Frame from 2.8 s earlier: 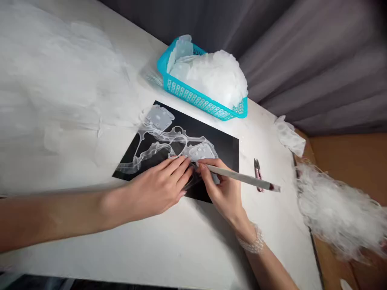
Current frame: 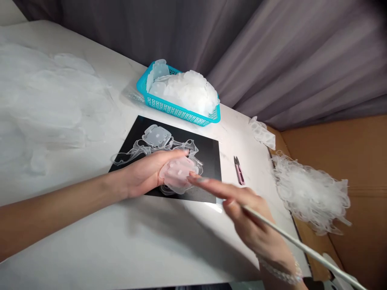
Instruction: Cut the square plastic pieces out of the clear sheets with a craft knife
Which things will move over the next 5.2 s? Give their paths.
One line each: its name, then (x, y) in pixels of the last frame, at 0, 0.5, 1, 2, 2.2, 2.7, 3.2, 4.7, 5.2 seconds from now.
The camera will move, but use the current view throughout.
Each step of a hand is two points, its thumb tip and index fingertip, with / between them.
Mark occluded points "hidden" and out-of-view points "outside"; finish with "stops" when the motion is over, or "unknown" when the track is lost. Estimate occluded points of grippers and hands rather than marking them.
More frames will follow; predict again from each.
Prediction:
craft knife with white handle: (296, 242) (230, 188) (229, 162) (232, 188) (236, 181) (239, 165) (233, 95) hidden (348, 183)
translucent square plastic piece: (180, 173) (178, 175) (170, 154) (191, 145) (180, 152) (181, 152) (232, 80) hidden hidden
left hand: (191, 149)/(199, 166) (193, 173)/(194, 181) (175, 139)/(183, 141) (171, 128)/(180, 143) (177, 148)/(184, 142) (177, 149)/(187, 144) (159, 118)/(161, 107) unknown
right hand: (221, 197)/(198, 182) (192, 165)/(214, 173) (214, 147)/(230, 158) (201, 156)/(221, 169) (204, 154)/(220, 164) (200, 153)/(215, 159) (234, 94)/(230, 97) unknown

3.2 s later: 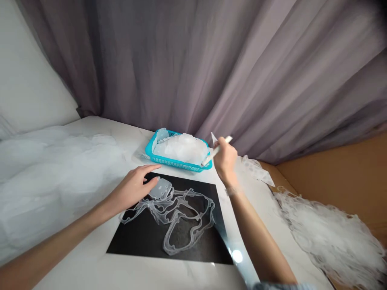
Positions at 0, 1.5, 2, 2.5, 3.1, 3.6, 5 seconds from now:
craft knife with white handle: (216, 151) hidden (348, 222) (222, 211) (204, 202) (188, 196) (122, 186)
clear plastic sheet of molded squares: hidden hidden hidden hidden hidden outside (64, 180)

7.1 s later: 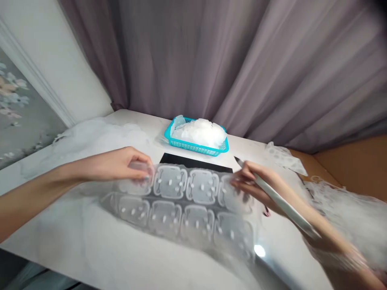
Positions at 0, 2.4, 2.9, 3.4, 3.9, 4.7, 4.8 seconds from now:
craft knife with white handle: (278, 200) hidden hidden (286, 184) (240, 176) (230, 180) (232, 188)
clear plastic sheet of molded squares: (183, 205) (184, 187) stops
translucent square plastic piece: (235, 193) (223, 176) stops
translucent square plastic piece: (233, 234) (231, 203) stops

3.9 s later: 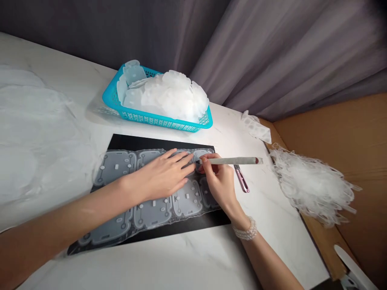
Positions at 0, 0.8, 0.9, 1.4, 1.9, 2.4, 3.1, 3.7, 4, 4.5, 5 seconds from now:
craft knife with white handle: (230, 161) (218, 168) (222, 179) (202, 193) (195, 181) (319, 184) (254, 199) (237, 192) (235, 165) (259, 174) (272, 173)
translucent square plastic piece: (204, 156) (204, 156) (204, 156) (204, 156) (204, 156) (253, 161) (193, 170) (196, 172) (179, 153) (191, 162) (198, 157)
left hand: (187, 178)/(193, 167) (188, 177)/(189, 167) (187, 178)/(189, 167) (185, 178)/(192, 162) (180, 176)/(192, 166) (188, 179)/(199, 168) (205, 169)/(204, 168) (204, 171)/(190, 183) (197, 144)/(193, 144) (193, 146)/(206, 149) (189, 140)/(198, 148)
right hand: (205, 157)/(200, 162) (200, 163)/(195, 166) (200, 168)/(195, 172) (195, 167)/(188, 163) (194, 162)/(187, 153) (283, 161)/(279, 156) (215, 170)/(238, 176) (209, 162)/(232, 170) (225, 154)/(238, 161) (215, 158)/(237, 163) (219, 151)/(244, 161)

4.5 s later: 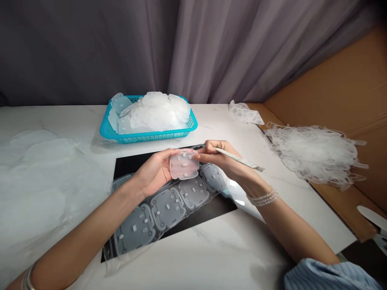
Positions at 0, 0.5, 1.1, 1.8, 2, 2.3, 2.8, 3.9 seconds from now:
craft knife with white handle: (237, 159) (247, 155) (243, 171) (246, 155) (246, 154) (242, 156) (218, 119) (242, 195)
translucent square plastic piece: (184, 164) (189, 158) (187, 150) (186, 152) (187, 151) (187, 150) (175, 103) hidden
left hand: (181, 151)/(193, 150) (175, 147)/(185, 151) (171, 136)/(184, 143) (173, 151)/(176, 126) (169, 149)/(175, 126) (164, 145)/(174, 131) (172, 151)/(182, 151) (199, 206)/(208, 190)
right hand: (196, 155)/(220, 154) (199, 149)/(226, 150) (201, 149)/(227, 155) (211, 153)/(226, 151) (210, 152)/(225, 150) (204, 149)/(222, 150) (184, 100)/(205, 106) (212, 185)/(205, 182)

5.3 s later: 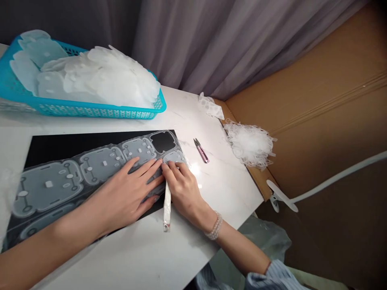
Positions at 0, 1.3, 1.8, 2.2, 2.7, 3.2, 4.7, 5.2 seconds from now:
craft knife with white handle: (167, 205) (194, 153) (193, 157) (197, 152) (196, 151) (195, 152) (202, 107) (183, 168)
clear plastic sheet of molded squares: (100, 184) (100, 184) (100, 184) (100, 184) (100, 184) (100, 184) (91, 196) (96, 202)
translucent square plastic piece: (175, 160) (156, 166) (151, 174) (151, 173) (150, 170) (150, 171) hidden hidden
left hand: (158, 192)/(167, 174) (133, 173)/(142, 182) (117, 161)/(139, 164) (134, 175)/(135, 150) (131, 174)/(133, 150) (130, 172)/(133, 148) (130, 174)/(139, 156) (119, 164)/(131, 157)
right hand: (167, 175)/(158, 166) (179, 147)/(171, 148) (184, 153)/(169, 160) (185, 151)/(170, 165) (187, 149)/(172, 160) (186, 148)/(172, 160) (170, 94)/(155, 96) (158, 153)/(155, 159)

